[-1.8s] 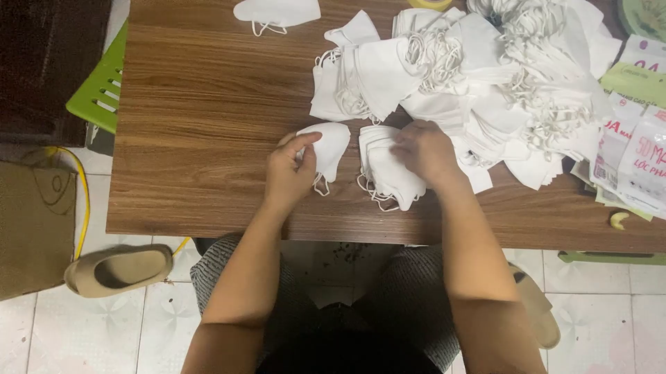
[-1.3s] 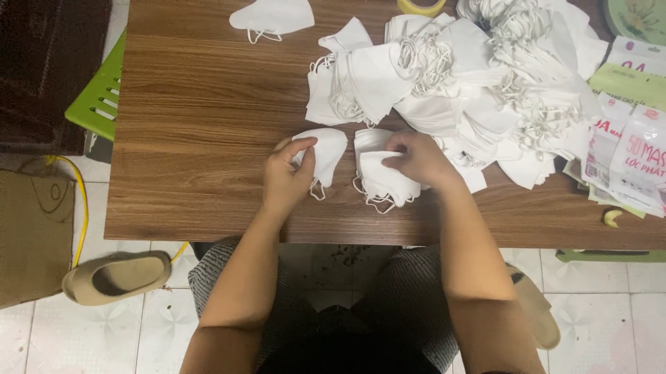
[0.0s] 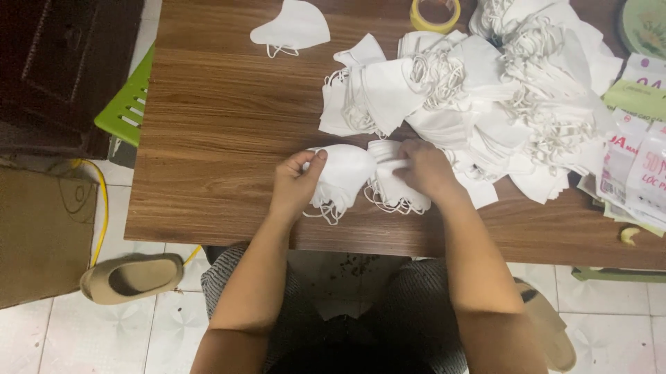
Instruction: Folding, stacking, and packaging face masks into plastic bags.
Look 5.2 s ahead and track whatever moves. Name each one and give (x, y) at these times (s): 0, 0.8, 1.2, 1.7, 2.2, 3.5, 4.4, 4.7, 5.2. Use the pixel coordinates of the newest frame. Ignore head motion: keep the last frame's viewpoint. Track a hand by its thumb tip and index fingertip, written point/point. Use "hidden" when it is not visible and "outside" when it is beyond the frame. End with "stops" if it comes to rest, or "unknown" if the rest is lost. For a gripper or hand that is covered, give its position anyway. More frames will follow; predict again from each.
stack of folded white masks: (339, 177) (358, 194) (336, 169) (333, 170) (335, 172) (330, 172) (333, 171) (324, 168) (355, 195)
white face mask: hidden (367, 190) (338, 166) (335, 167) (337, 169) hidden hidden hidden hidden
white face mask: hidden hidden hidden hidden hidden (398, 184) (336, 168) hidden hidden
white face mask: hidden hidden hidden hidden hidden hidden hidden (399, 180) (371, 195)
left hand: (323, 154)/(327, 161) (347, 172)/(348, 171) (318, 158)/(320, 157) (314, 155)/(316, 154) (313, 157)/(316, 154) (312, 161)/(323, 151) (316, 155)/(318, 154) (307, 152)/(312, 153) (339, 168)/(344, 173)
right hand: (398, 173)/(402, 160) (366, 174)/(369, 165) (395, 165)/(391, 148) (396, 168)/(397, 159) (398, 166)/(397, 150) (399, 168)/(400, 151) (386, 172)/(389, 159) (388, 172)/(392, 159) (363, 179)/(366, 163)

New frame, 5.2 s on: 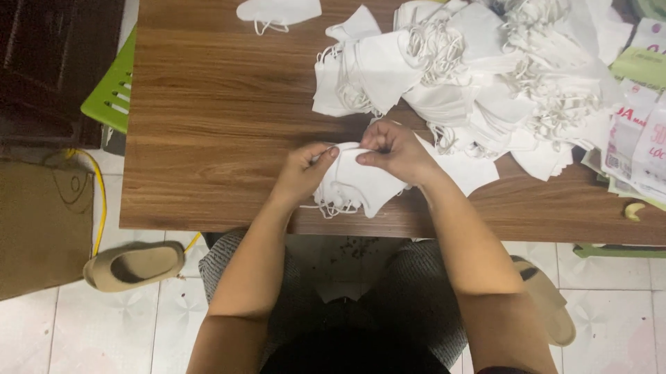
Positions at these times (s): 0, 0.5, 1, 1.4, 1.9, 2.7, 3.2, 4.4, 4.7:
stack of folded white masks: (352, 180) (355, 185) (322, 155) (333, 168) (333, 167) (329, 164) (340, 177) (346, 176) (352, 175)
white face mask: (368, 179) (367, 184) (325, 152) hidden hidden hidden hidden hidden hidden
white face mask: hidden hidden hidden hidden (402, 155) (332, 161) hidden hidden hidden
left hand: (335, 151)/(340, 156) (345, 164)/(347, 164) (299, 139)/(302, 137) (316, 150)/(319, 148) (316, 154)/(322, 132) (313, 149)/(315, 145) (326, 155)/(327, 151) (323, 142)/(331, 146) (333, 147)/(338, 145)
right hand: (360, 163)/(364, 146) (353, 165)/(360, 150) (384, 160)/(390, 136) (385, 158)/(393, 131) (391, 151)/(404, 130) (383, 146)/(390, 130) (395, 148)/(400, 131) (357, 161)/(364, 156) (355, 160)/(361, 156)

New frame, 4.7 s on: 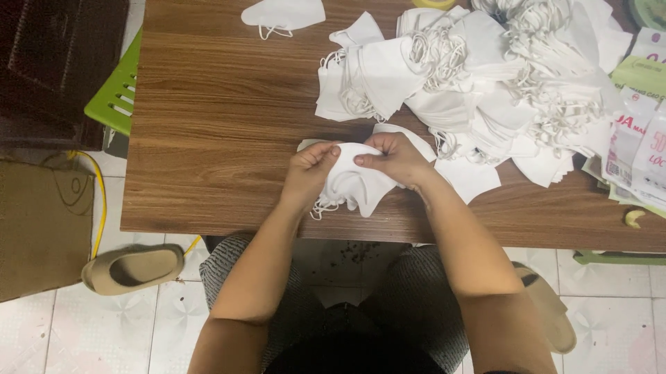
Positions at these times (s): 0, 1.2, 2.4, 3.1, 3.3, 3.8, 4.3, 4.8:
stack of folded white masks: (354, 178) (342, 158) (345, 166) (335, 162) (334, 161) (359, 183) (354, 177) (280, 123)
white face mask: (362, 175) (344, 154) hidden hidden hidden hidden hidden hidden
white face mask: hidden (410, 136) (348, 165) hidden hidden hidden hidden hidden
white face mask: hidden hidden hidden (391, 148) (412, 142) (365, 181) (359, 176) hidden
left hand: (336, 149)/(340, 148) (310, 137)/(320, 130) (320, 141)/(325, 137) (306, 137)/(312, 135) (309, 136)/(313, 133) (336, 148)/(344, 149) (333, 152)/(335, 145) (241, 118)/(243, 115)
right hand: (357, 162)/(363, 159) (418, 125)/(426, 113) (376, 142)/(379, 139) (396, 146)/(403, 132) (409, 132)/(418, 119) (362, 170)/(366, 161) (360, 154)/(364, 154) (384, 123)/(387, 109)

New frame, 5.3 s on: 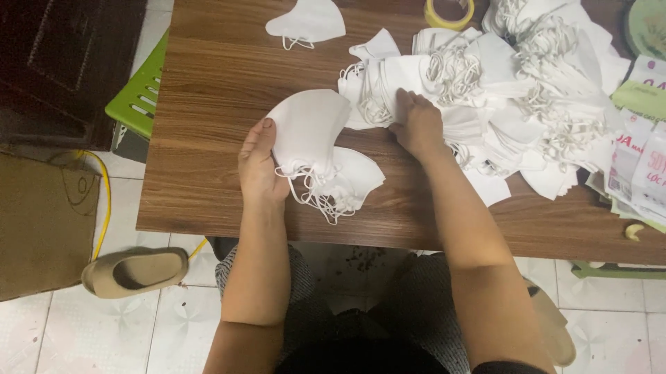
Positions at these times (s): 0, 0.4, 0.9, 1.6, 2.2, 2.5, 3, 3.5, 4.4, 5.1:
stack of folded white masks: (308, 130) (310, 137) (321, 148) (353, 168) (343, 163) (346, 168) (346, 171) (368, 188) (357, 182) (356, 174)
small bundle of white masks: (398, 85) (396, 87) (412, 150) (424, 161) (444, 159) stops
white face mask: hidden hidden hidden hidden hidden (407, 159) (414, 145) (376, 186) (359, 178) hidden
left hand: (267, 123)/(269, 120) (269, 128)/(271, 125) (278, 129)/(280, 127) (328, 158)/(332, 145) (329, 159)/(331, 141) (329, 161)/(335, 148) (335, 154)/(336, 150) (362, 166)/(359, 165) (345, 158)/(347, 156) (342, 152)/(348, 152)
right hand: (394, 128)/(401, 91) (413, 112)/(414, 85) (442, 134)/(437, 122) (430, 146)/(430, 139) (411, 159)/(420, 140) (424, 146)/(424, 137) (444, 128)/(445, 123) (385, 164)/(384, 159) (420, 153)/(420, 140) (404, 151)/(406, 145)

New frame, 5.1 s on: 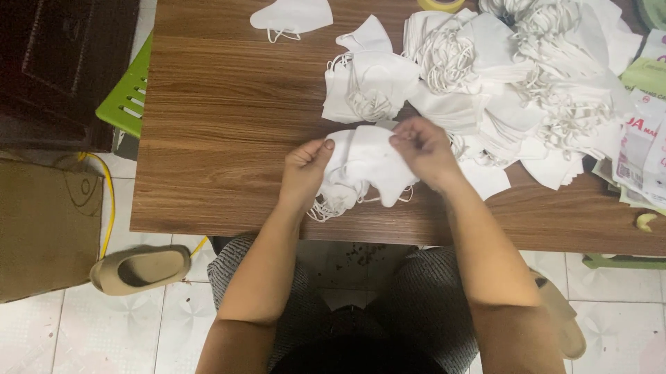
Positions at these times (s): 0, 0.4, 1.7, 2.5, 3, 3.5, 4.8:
stack of folded white masks: (343, 166) (360, 175) (339, 161) (354, 171) (339, 157) stops
white face mask: (379, 162) (367, 173) hidden hidden hidden hidden hidden
white face mask: hidden hidden (391, 158) (359, 168) (341, 153) (340, 153) hidden
left hand: (327, 144)/(334, 144) (342, 152)/(347, 151) (319, 137)/(325, 137) (336, 149)/(340, 146) (309, 135)/(316, 135) (308, 134)/(314, 135) (322, 138)/(326, 135)
right hand: (392, 141)/(395, 134) (377, 152)/(377, 146) (391, 151)/(401, 133) (368, 158)/(370, 148) (392, 154)/(402, 121) (407, 143)/(407, 124) (393, 149)/(395, 135)

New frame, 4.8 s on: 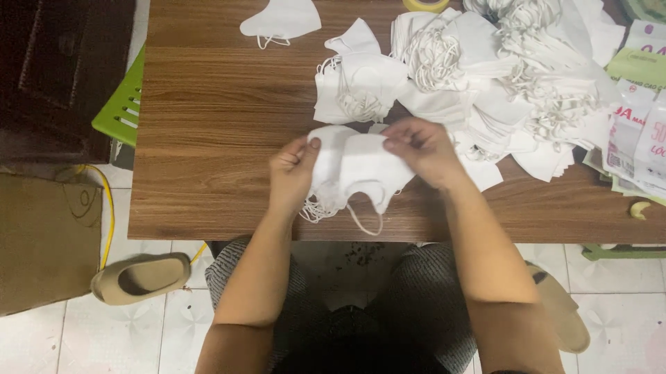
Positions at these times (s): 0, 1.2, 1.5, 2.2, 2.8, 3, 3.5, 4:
stack of folded white masks: (331, 159) (332, 158) (336, 162) (336, 173) (351, 182) (350, 177) (343, 175) (351, 178)
white face mask: (374, 167) (335, 153) hidden hidden hidden hidden hidden hidden
white face mask: hidden hidden hidden (380, 172) (356, 178) (353, 173) hidden hidden
white face mask: hidden hidden hidden hidden hidden hidden (361, 160) (357, 174)
left hand: (313, 140)/(317, 136) (304, 139)/(301, 124) (309, 148)/(320, 138) (328, 150)/(331, 146) (337, 156)/(336, 160) (329, 148)/(331, 157) (324, 145)/(329, 154) (328, 153)/(329, 157)
right hand: (384, 148)/(385, 134) (387, 156)/(396, 127) (395, 146)/(399, 129) (387, 151)/(389, 130) (368, 156)/(366, 151) (377, 143)/(375, 138) (376, 151)/(376, 141) (378, 158)/(384, 138)

